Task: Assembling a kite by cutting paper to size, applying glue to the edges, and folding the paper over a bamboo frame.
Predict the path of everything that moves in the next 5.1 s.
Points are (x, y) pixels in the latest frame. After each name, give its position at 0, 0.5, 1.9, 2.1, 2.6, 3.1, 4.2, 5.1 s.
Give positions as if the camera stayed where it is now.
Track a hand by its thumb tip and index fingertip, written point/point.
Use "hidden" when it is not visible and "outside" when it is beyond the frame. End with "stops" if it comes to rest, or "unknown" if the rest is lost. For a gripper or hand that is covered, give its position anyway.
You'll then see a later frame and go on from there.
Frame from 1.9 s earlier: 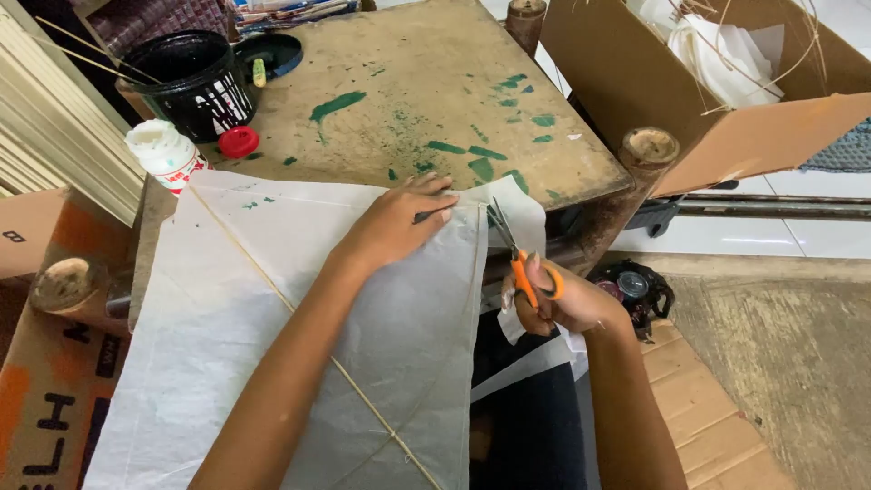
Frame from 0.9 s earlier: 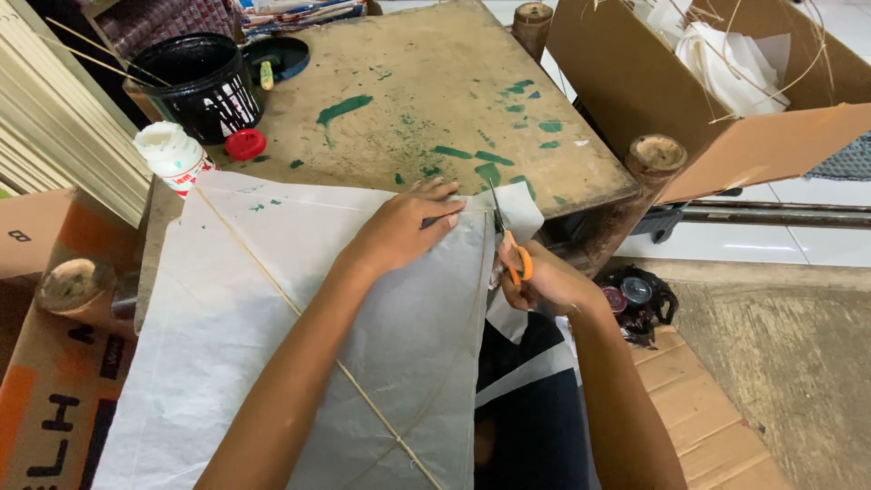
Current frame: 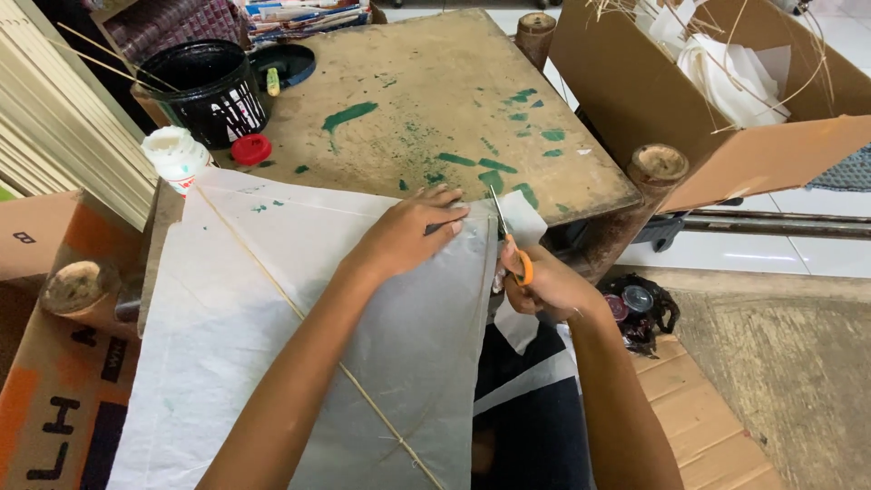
orange-handled scissors: (512, 245) (509, 241) (514, 252) (514, 255) (509, 248) (508, 243) (538, 248) (537, 170)
white paper kite with bamboo frame: (324, 347) (318, 344) (306, 343) (307, 336) (304, 325) (301, 324) (305, 328) (329, 296)
white paper offcut strip: (516, 318) (511, 315) (540, 236) (533, 233) (533, 226) (533, 225) (541, 333) (548, 317)
left hand: (461, 223)/(471, 212) (462, 224)/(468, 211) (458, 236)/(466, 223) (458, 239)/(466, 224) (457, 239)/(467, 224) (458, 239)/(466, 224) (458, 239)/(467, 223) (415, 158)/(428, 131)
right hand: (494, 243)/(515, 296) (493, 239)/(515, 287) (504, 245)/(524, 310) (504, 248)/(529, 314) (498, 247)/(523, 305) (510, 231)/(523, 294) (484, 270)/(494, 261) (474, 186)/(491, 181)

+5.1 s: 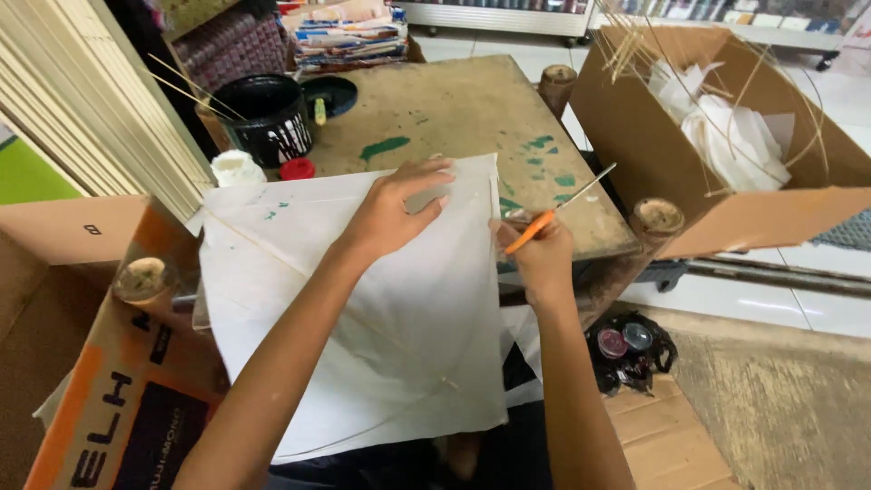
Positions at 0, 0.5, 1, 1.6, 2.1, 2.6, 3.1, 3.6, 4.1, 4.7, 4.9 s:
orange-handled scissors: (547, 218) (530, 119) (526, 108) (553, 157) (554, 165) (556, 164) (560, 165) (567, 163) (558, 169) (567, 165) (567, 165)
white paper kite with bamboo frame: (361, 310) (378, 226) (422, 220) (418, 220) (420, 213) (425, 204) (425, 212) stops
left hand: (443, 200)/(457, 180) (437, 159)/(450, 135) (444, 154)/(448, 143) (477, 161)/(479, 151) (510, 159)/(515, 148) (514, 157)/(517, 146) (545, 150)/(544, 136) (550, 151)/(551, 136) (539, 151)/(542, 134) (445, 149)/(450, 127) (381, 153)/(384, 131)
right hand: (492, 227)/(507, 223) (495, 135)/(507, 134) (508, 124)/(525, 111) (558, 172)/(574, 131) (563, 179)/(580, 125) (561, 179)/(575, 127) (565, 178)/(581, 137) (573, 182)/(582, 127) (576, 182)/(570, 135) (488, 153)/(477, 120) (424, 148)/(411, 120)

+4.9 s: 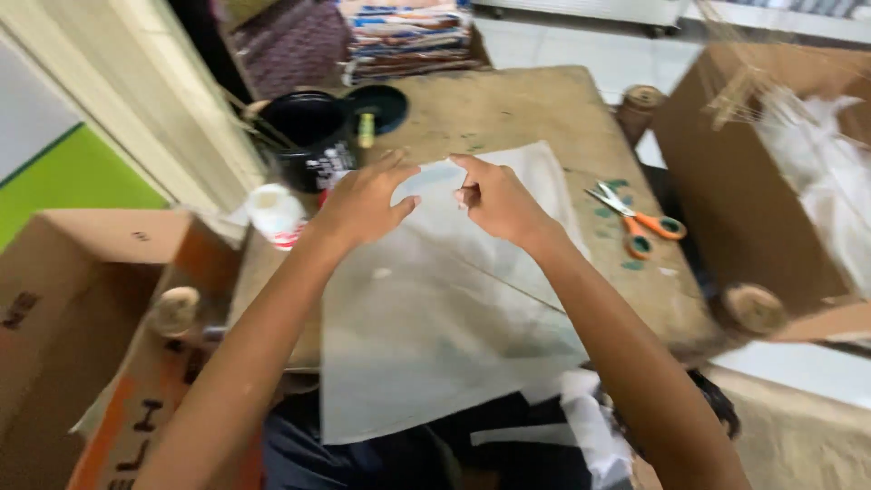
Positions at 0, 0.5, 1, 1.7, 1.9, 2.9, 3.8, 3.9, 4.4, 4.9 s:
white glue jar with red label: (278, 216) (278, 216) (284, 215) (290, 209) (297, 213) (305, 220) (303, 220) (304, 221) (301, 217) (294, 216)
left hand: (414, 200)/(421, 172) (245, 219)/(238, 183) (273, 230)/(266, 189) (288, 229)/(269, 183) (294, 235)/(271, 191) (300, 241)/(288, 200) (297, 238)/(288, 198) (299, 240)/(291, 199) (296, 237)/(282, 196) (293, 234)/(273, 195)
right hand: (464, 194)/(452, 160) (286, 227)/(265, 175) (298, 226)/(266, 203) (316, 222)/(289, 205) (325, 244)/(301, 221) (330, 250)/(311, 231) (334, 259)/(313, 232) (334, 266)/(316, 245) (332, 255)/(311, 233) (321, 236)/(297, 209)

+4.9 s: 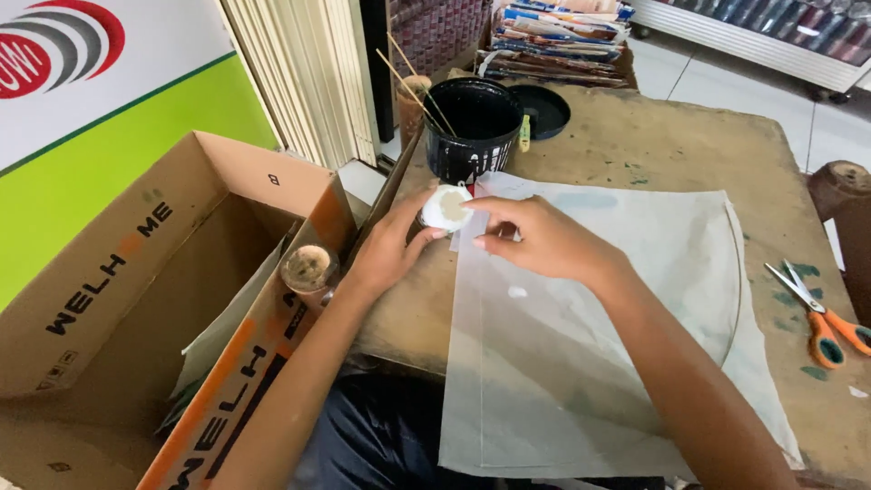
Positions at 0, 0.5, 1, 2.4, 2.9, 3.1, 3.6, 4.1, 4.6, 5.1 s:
white paper kite with bamboo frame: (610, 316) (610, 316) (610, 316) (585, 310) (579, 303) (586, 302) (591, 299) (594, 301) (589, 307) (594, 309)
white glue jar with red label: (448, 210) (433, 200) stops
left hand: (445, 230)/(438, 184) (430, 214)/(417, 182) (479, 192)/(472, 168) (712, 261)/(709, 230) (723, 250)/(719, 220) (725, 243)/(724, 209) (719, 231)/(744, 191) (730, 224)/(743, 204) (719, 230)/(759, 194) (722, 238)/(759, 197)
right hand: (482, 243)/(464, 207) (521, 246)/(500, 202) (716, 279)/(719, 234) (760, 258)/(749, 227) (760, 239)/(735, 214) (752, 234)/(730, 217) (754, 245)/(726, 223) (748, 247)/(721, 224) (746, 278)/(730, 251) (764, 284)/(753, 259)

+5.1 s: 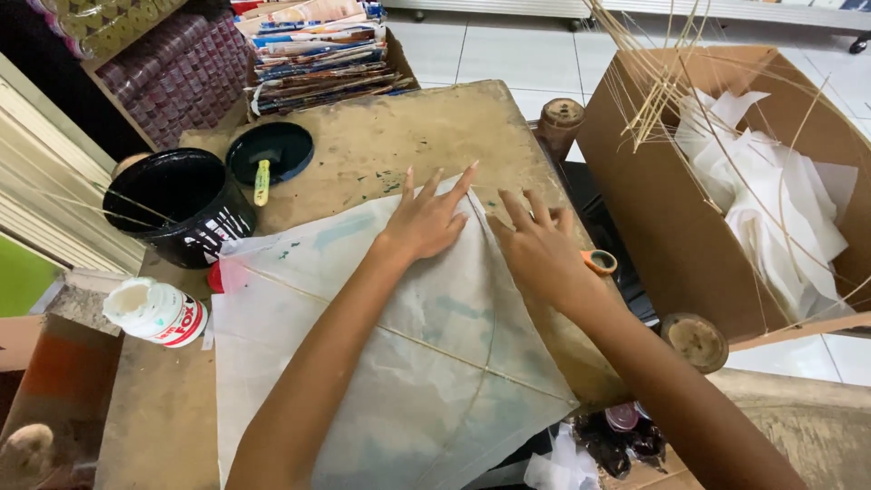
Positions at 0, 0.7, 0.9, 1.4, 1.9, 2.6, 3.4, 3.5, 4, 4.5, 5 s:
white glue jar with red label: (157, 313) (157, 313) (157, 313) (157, 313) (159, 312) (163, 310) (191, 309) (193, 310) (189, 311) stops
left hand: (464, 217)/(478, 168) (474, 218)/(476, 174) (473, 220)/(472, 174) (442, 193)/(442, 147) (165, 258)/(165, 220) (146, 331)/(135, 284) (185, 338)/(161, 294) (188, 340)/(163, 295) (184, 337)/(158, 296) stops
right hand: (510, 244)/(495, 225) (505, 242)/(487, 222) (505, 233)/(504, 211) (500, 217)/(477, 189) (250, 246)/(196, 214) (187, 330)/(153, 300) (230, 339)/(202, 313) (242, 352)/(212, 327) (224, 322)/(218, 314) (219, 325)/(220, 331) (225, 312)/(203, 313)

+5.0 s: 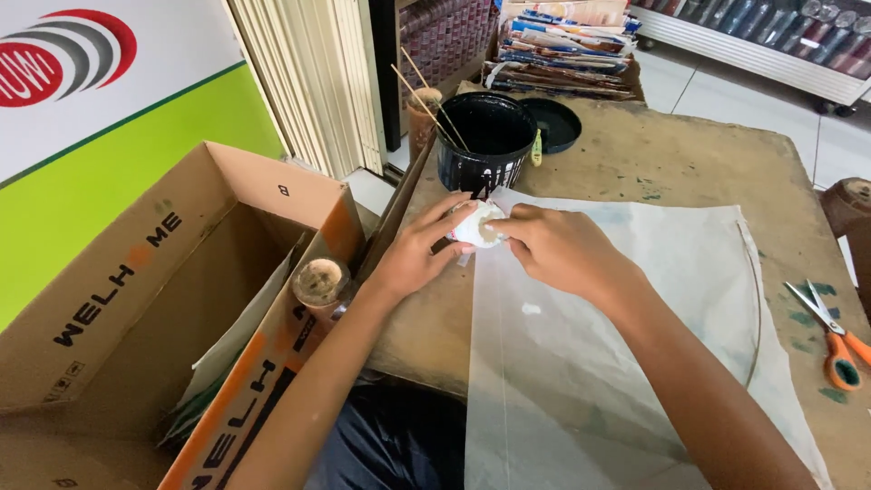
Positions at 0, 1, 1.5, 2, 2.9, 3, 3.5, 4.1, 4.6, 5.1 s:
white paper kite with bamboo frame: (630, 333) (630, 333) (630, 333) (630, 333) (630, 333) (630, 333) (600, 339) (592, 320) (587, 321) (580, 319)
white glue jar with red label: (478, 225) (475, 221) (473, 221) (472, 217) (454, 219) stops
left hand: (472, 246)/(477, 202) (471, 243)/(470, 197) (475, 244)/(470, 199) (467, 232)/(468, 196) (453, 203)/(457, 173) (530, 218)/(538, 192) (735, 292)/(748, 276) (751, 271)/(753, 235) (737, 259)/(744, 229) (732, 256)/(753, 226)
right hand: (517, 242)/(495, 234) (496, 255)/(471, 229) (508, 244)/(492, 208) (504, 256)/(484, 228) (692, 283)/(689, 244) (747, 297)/(741, 258) (800, 335)/(792, 304) (783, 313)/(770, 288) (778, 317)/(756, 290) (793, 339)/(761, 311)

